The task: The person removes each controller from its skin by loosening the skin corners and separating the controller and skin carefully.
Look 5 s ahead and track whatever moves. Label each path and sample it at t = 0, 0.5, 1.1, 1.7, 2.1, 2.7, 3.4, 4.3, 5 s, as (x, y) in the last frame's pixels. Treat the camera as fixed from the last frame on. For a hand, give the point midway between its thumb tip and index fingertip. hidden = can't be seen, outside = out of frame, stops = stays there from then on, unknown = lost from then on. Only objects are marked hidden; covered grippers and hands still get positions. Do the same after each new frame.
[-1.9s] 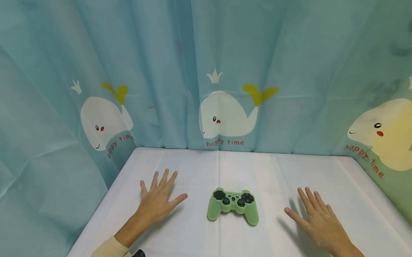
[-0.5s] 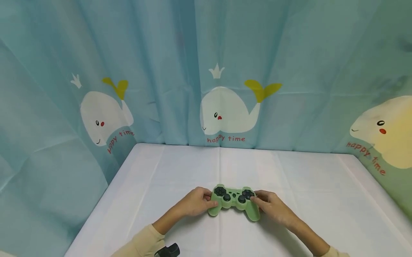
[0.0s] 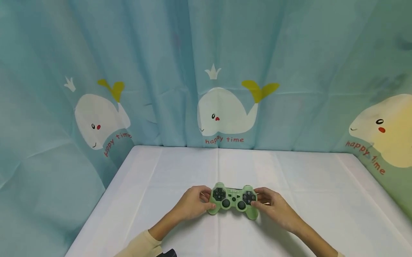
black game controller: (234, 197) (233, 201) (234, 209) (231, 212) (231, 213) (231, 214) (231, 216) stops
green silicone controller skin: (234, 201) (233, 205) (236, 213) (234, 217) (233, 217) (234, 218) (235, 221) stops
left hand: (215, 201) (213, 206) (231, 206) (229, 214) (229, 215) (229, 217) (229, 218) stops
right hand: (251, 198) (251, 203) (249, 212) (243, 201) (236, 203) (237, 206) (239, 208) (242, 208) (248, 208)

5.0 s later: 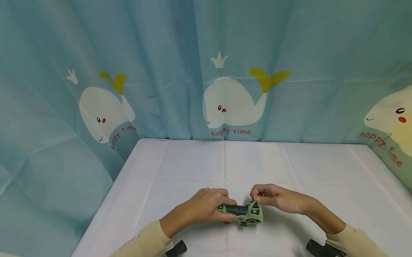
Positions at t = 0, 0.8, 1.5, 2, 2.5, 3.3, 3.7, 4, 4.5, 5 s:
green silicone controller skin: (245, 216) (244, 215) (243, 213) (243, 213) (239, 213) (237, 213) (239, 212) (241, 210) stops
left hand: (237, 215) (237, 212) (237, 212) (237, 212) (237, 211) (237, 212) (236, 211) stops
right hand: (256, 202) (263, 206) (256, 203) (256, 207) (249, 209) (251, 210) (250, 212) (252, 209) (258, 205) (261, 216)

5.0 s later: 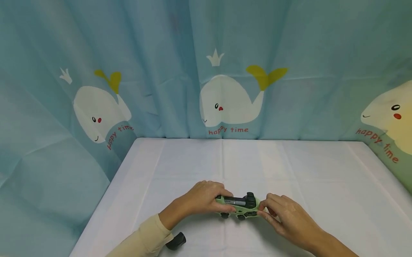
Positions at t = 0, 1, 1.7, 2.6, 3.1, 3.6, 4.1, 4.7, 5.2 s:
green silicone controller skin: (241, 209) (242, 211) (243, 211) (242, 213) (242, 216) (241, 211) (240, 207) (242, 208) (232, 211)
right hand: (259, 215) (261, 209) (261, 206) (259, 210) (262, 214) (257, 208) (258, 211) (263, 218) (238, 203)

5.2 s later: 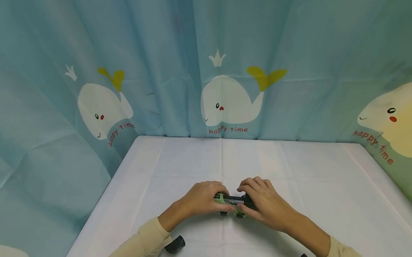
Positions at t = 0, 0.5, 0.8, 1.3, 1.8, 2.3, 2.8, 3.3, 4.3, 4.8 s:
green silicone controller skin: (232, 208) (228, 206) (225, 205) (223, 207) (224, 208) (224, 203) (225, 199) (224, 200) (220, 206) (220, 208)
left hand: (231, 206) (226, 198) (227, 190) (226, 194) (225, 197) (226, 188) (222, 180) (220, 183) (224, 195) (219, 199)
right hand: (237, 200) (235, 202) (235, 202) (235, 206) (235, 207) (234, 205) (236, 201) (236, 203) (235, 211) (236, 212)

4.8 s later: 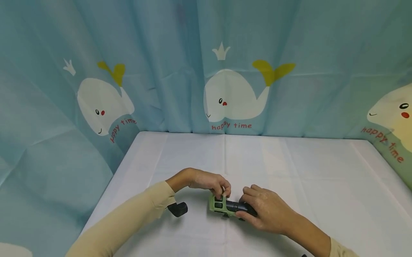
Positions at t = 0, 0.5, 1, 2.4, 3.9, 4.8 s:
black game controller: (232, 206) (232, 205) (233, 201) (233, 195) stops
green silicone controller skin: (223, 208) (223, 207) (227, 204) (227, 198) (232, 200) (228, 198)
right hand: (240, 212) (239, 210) (240, 205) (238, 200) stops

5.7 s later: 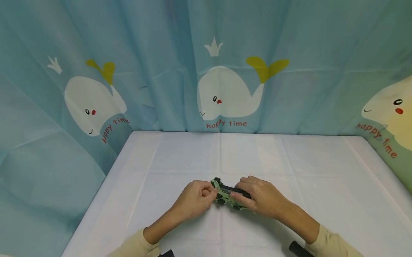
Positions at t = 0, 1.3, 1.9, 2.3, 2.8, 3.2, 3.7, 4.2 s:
left hand: (215, 197) (207, 188) (205, 188) (200, 189) (210, 187) (210, 190) (203, 194) (211, 195)

